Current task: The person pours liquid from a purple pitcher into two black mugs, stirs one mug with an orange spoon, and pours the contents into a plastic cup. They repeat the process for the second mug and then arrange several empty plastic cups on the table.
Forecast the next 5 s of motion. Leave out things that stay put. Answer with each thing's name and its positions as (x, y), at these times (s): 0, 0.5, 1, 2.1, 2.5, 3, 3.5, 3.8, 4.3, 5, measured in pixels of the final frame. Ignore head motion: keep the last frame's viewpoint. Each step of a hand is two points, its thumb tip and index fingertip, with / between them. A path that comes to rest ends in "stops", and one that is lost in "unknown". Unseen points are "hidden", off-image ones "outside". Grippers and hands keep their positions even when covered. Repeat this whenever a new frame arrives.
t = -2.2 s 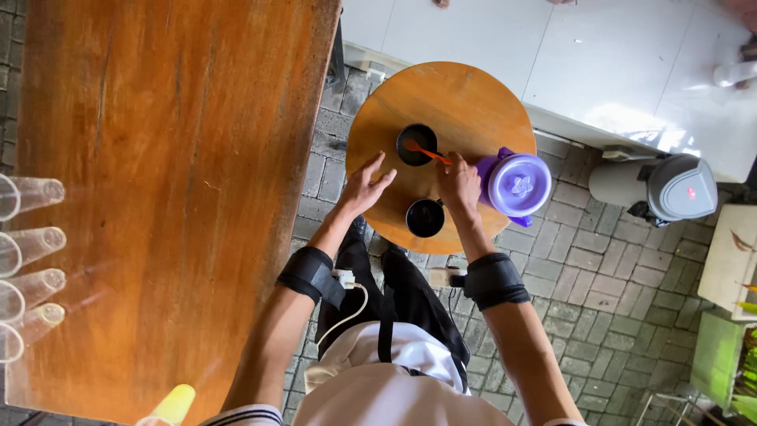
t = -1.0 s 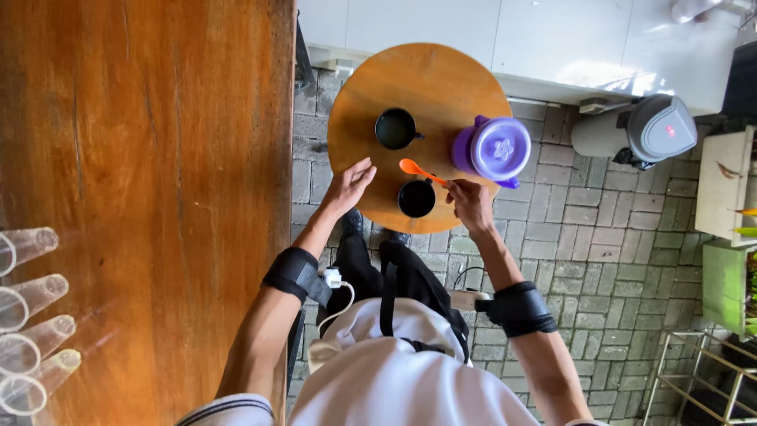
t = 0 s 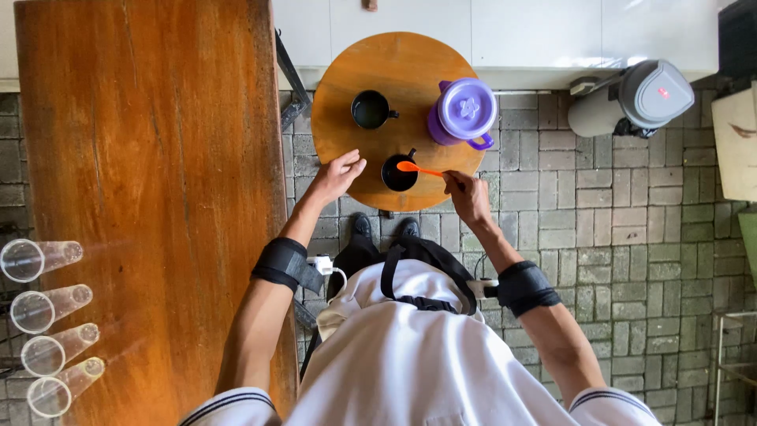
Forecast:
orange plastic spoon: (420, 169) (425, 169) (425, 172) (402, 123) (400, 121) (386, 121) stops
purple lidded pitcher: (462, 112) (462, 112) (462, 112) (462, 112) (462, 112) (462, 112) (460, 96) (457, 106) (455, 136) (465, 154)
left hand: (363, 161)/(356, 150) (362, 166)/(354, 154) (360, 170)/(351, 159) (342, 184)/(335, 173) (350, 162)/(344, 149) (365, 109)/(361, 92) (381, 153)/(373, 139) (405, 179)/(390, 163) (453, 197)/(420, 165) (470, 210)/(445, 168)
right hand: (446, 176)/(446, 174) (450, 177)/(450, 172) (448, 179)/(448, 173) (421, 133)/(414, 137) (424, 140)/(424, 142) (520, 89)/(526, 85) (470, 108)/(480, 96) (479, 101)/(480, 91) (470, 118)/(468, 110) (471, 136)/(474, 134)

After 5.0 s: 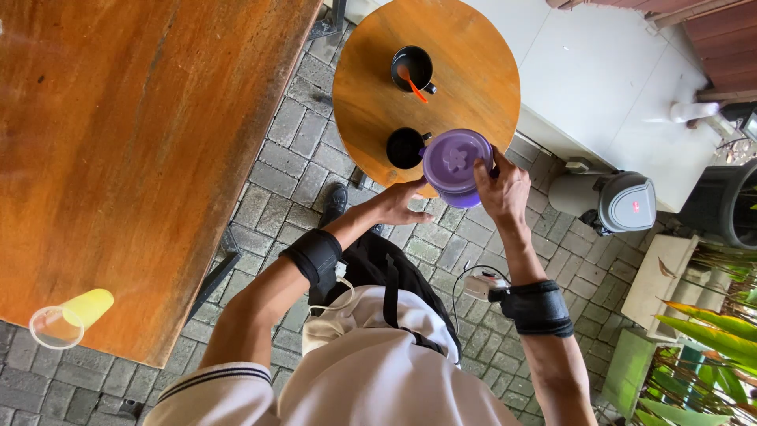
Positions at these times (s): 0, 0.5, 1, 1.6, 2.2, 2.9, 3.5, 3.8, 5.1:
purple lidded pitcher: (459, 168) (460, 170) (467, 174) (464, 178) (472, 199) (475, 211) (483, 212) (491, 210) (505, 154)
left hand: (432, 221)/(434, 168) (439, 225)/(448, 179) (445, 228)/(456, 189) (443, 233)/(456, 193) (467, 244)/(462, 201) (482, 251)/(468, 211) (487, 256)/(476, 213) (489, 255)/(477, 213) (391, 233)/(374, 211)
right hand: (481, 158)/(483, 156) (480, 158)/(487, 151) (487, 160)/(495, 154) (483, 164)/(494, 154) (483, 175)/(491, 161) (480, 188)/(491, 179) (489, 191)/(500, 180) (501, 191)/(509, 182) (534, 162)/(559, 144)

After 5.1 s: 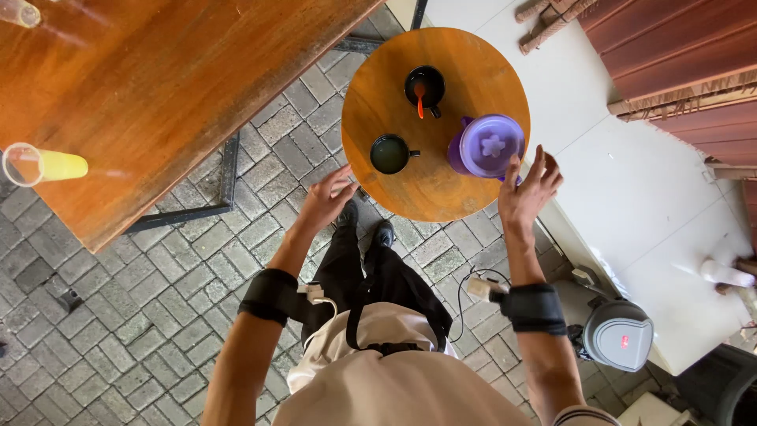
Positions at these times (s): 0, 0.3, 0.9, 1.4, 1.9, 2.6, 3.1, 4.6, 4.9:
purple lidded pitcher: (487, 147) (484, 131) stops
black mug: (389, 154) (389, 154) (357, 165) (369, 150) (305, 76) outside outside outside outside
left hand: (356, 187)/(348, 164) (343, 164)/(339, 151) (333, 164)/(331, 159) (344, 144)/(351, 142) (262, 70)/(272, 64) outside outside outside outside
right hand: (511, 160)/(538, 151) (423, 193)/(417, 183) (386, 167)/(386, 158) (396, 157)/(393, 160) (341, 87)/(341, 94) outside/(183, 7) outside outside outside

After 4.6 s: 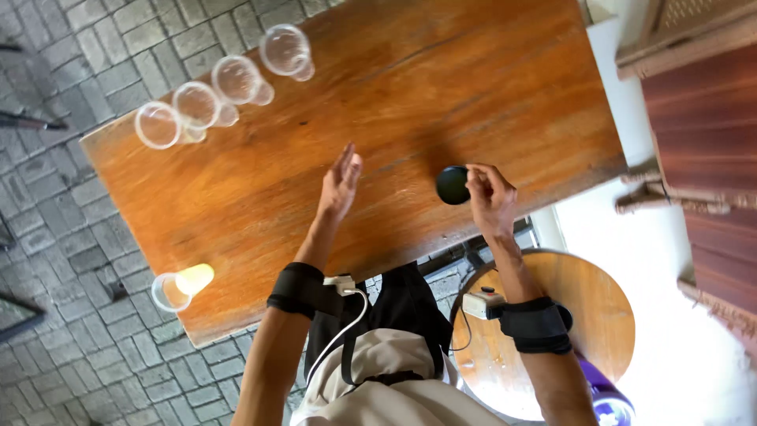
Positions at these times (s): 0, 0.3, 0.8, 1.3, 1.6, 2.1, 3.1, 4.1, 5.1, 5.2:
black mug: (454, 185) (511, 166) stops
clear plastic cup: (167, 125) (167, 125) (167, 125) (240, 68) (250, 72) (274, 130) (298, 163) (293, 162) (303, 156) (298, 156)
clear plastic cup: (203, 106) (203, 106) (203, 106) (272, 52) (285, 78) (308, 142) (335, 170) (331, 168) (338, 161) (338, 161)
clear plastic cup: (241, 82) (241, 82) (241, 82) (316, 39) (325, 61) (358, 140) (385, 172) (390, 172) (408, 168) (408, 168)
clear plastic cup: (287, 53) (287, 53) (287, 53) (339, 4) (335, 26) (365, 102) (398, 143) (398, 138) (423, 140) (423, 139)
left hand: (360, 162)/(351, 145) (327, 131)/(329, 117) (313, 100)/(298, 73) (323, 110)/(311, 96) (324, 119)/(304, 104) (343, 168)/(325, 154) (350, 211)/(344, 182) (332, 215)/(337, 185) (300, 179)/(298, 155) (297, 180)/(296, 154)
right hand: (471, 173)/(472, 165) (413, 132)/(412, 121) (395, 71)/(385, 44) (386, 91)/(366, 66) (376, 101)/(373, 86) (399, 165)/(394, 149) (414, 190)/(406, 180) (427, 188)/(400, 161) (454, 154)/(457, 135) (454, 155)/(453, 138)

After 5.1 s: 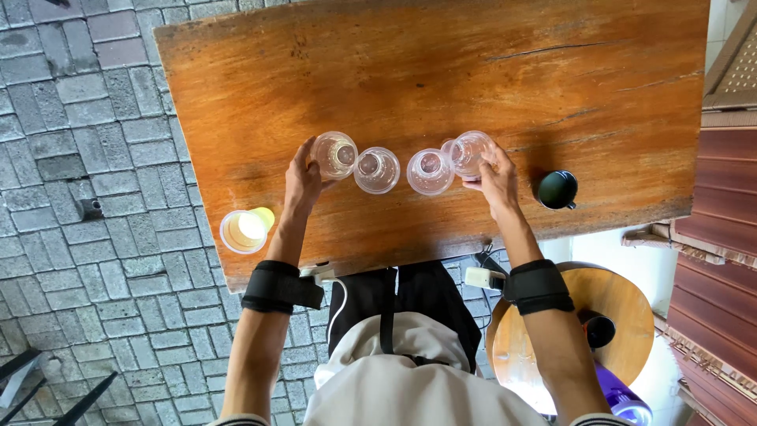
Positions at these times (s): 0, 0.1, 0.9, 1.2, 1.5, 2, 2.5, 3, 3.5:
clear plastic cup: (429, 172) (429, 172) (429, 172) (429, 172) (442, 164) (414, 177) (436, 183) stops
clear plastic cup: (468, 155) (468, 154) (476, 152) (487, 149) (503, 152) (488, 206) (486, 221) stops
left hand: (315, 166)/(316, 138) (313, 166)/(314, 137) (301, 150)/(267, 133) (421, 208)/(426, 171) (443, 196)/(442, 170) (408, 210)/(405, 186) (415, 224)/(412, 188) (420, 247)/(422, 232) (410, 271)/(408, 266)
right hand: (482, 161)/(488, 141) (482, 162)/(483, 144) (484, 162)/(490, 144) (488, 159)/(492, 142) (495, 162)/(496, 148) (478, 212)/(480, 197) (470, 216)/(480, 199) (529, 215)/(528, 210) (534, 211)/(540, 202)

